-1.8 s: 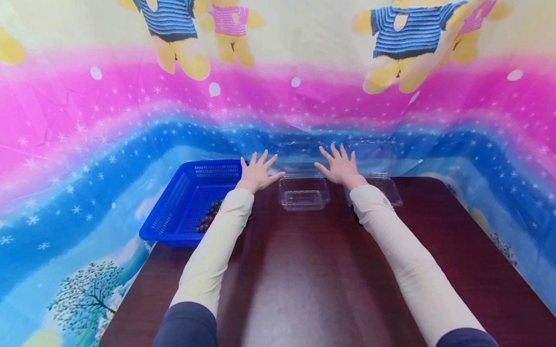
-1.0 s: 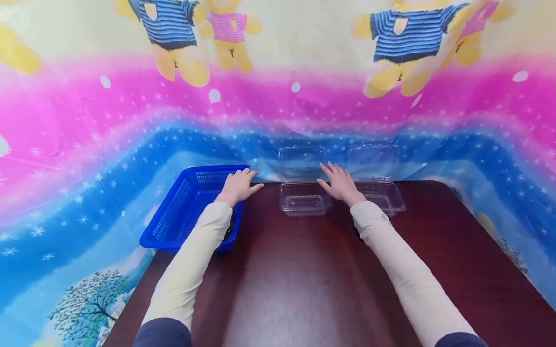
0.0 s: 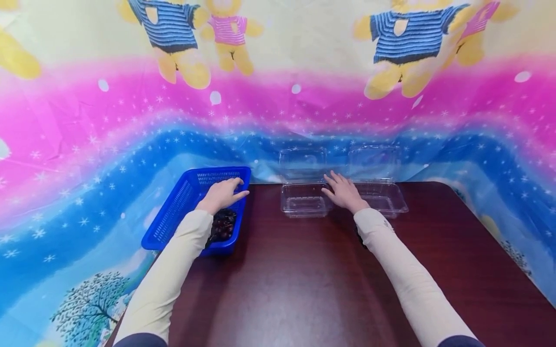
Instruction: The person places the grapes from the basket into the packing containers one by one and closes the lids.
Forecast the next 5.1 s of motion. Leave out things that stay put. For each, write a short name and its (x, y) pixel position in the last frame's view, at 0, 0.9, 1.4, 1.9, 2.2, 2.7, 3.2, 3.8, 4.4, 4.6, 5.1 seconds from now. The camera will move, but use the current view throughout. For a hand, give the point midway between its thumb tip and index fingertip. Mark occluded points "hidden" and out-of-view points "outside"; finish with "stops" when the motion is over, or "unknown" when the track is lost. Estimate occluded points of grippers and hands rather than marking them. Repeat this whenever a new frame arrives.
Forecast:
bunch of black grapes: (225, 217) (225, 217) (225, 217) (225, 217) (225, 217) (225, 217) (227, 216) (229, 212) (228, 207) (227, 206) (225, 203)
left hand: (248, 189) (241, 203) (237, 212) (237, 215) (236, 214) (233, 214) (232, 208) (231, 201) (228, 193) (226, 191) (222, 185)
right hand: (327, 182) (326, 191) (324, 195) (324, 195) unknown

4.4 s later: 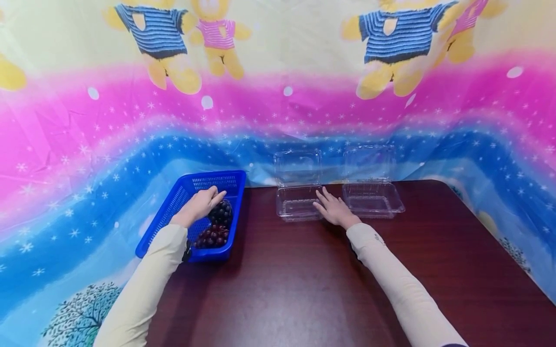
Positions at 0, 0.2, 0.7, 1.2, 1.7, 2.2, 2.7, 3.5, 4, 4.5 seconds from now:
bunch of black grapes: (221, 213) (219, 212) (217, 209) (215, 206) (213, 203) (214, 200) (214, 198) (220, 194) (224, 193) (228, 192)
left hand: (222, 198) (219, 195) (215, 190) (213, 186) (211, 182) (211, 178) (210, 176) (218, 171) (225, 170) (232, 170)

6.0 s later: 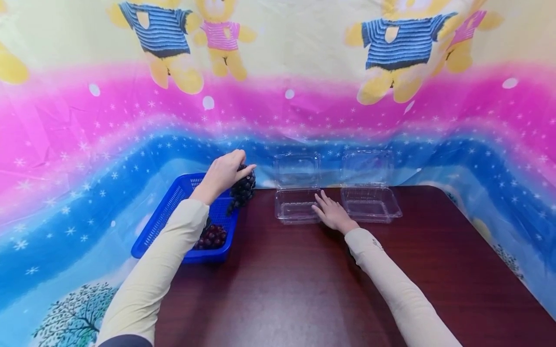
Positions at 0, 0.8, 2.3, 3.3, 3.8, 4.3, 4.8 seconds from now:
bunch of black grapes: (242, 189) (253, 190) (268, 193) (276, 192) (278, 193) (281, 192) (283, 194)
left hand: (249, 166) (258, 167) (275, 170) (285, 170) (287, 170) (291, 169) (293, 171)

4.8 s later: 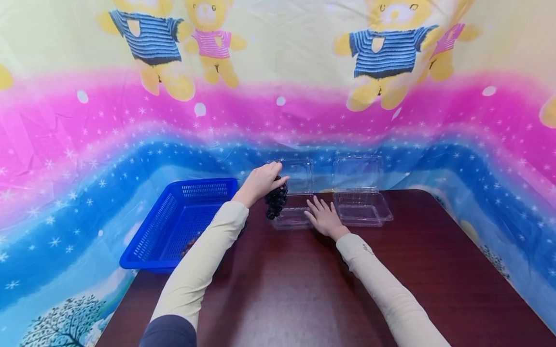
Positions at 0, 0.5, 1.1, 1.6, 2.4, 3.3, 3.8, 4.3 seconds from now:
bunch of black grapes: (275, 200) (277, 205) (280, 209) (282, 211) (285, 213) (288, 214) (290, 214) (293, 212)
left hand: (285, 176) (287, 184) (289, 189) (292, 193) (295, 197) (299, 197) (300, 197) (303, 201)

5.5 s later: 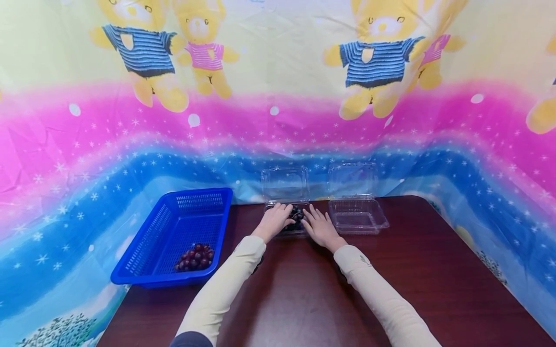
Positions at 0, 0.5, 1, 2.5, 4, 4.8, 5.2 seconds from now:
left hand: (295, 217) (294, 220) (291, 223) (287, 228) (285, 222) (278, 205) (267, 200)

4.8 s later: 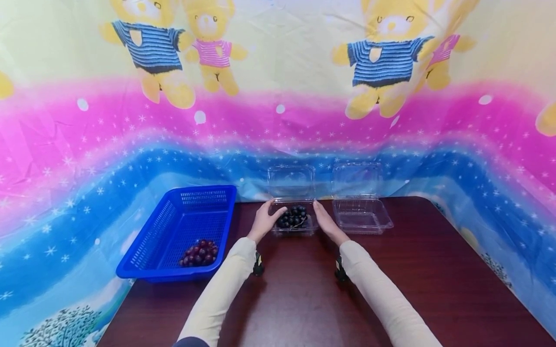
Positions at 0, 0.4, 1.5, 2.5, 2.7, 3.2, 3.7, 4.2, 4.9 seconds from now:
left hand: (283, 203) (272, 199) (261, 201) (265, 205) (265, 205) unknown
right hand: (318, 202) (323, 200) (328, 201) (330, 203) unknown

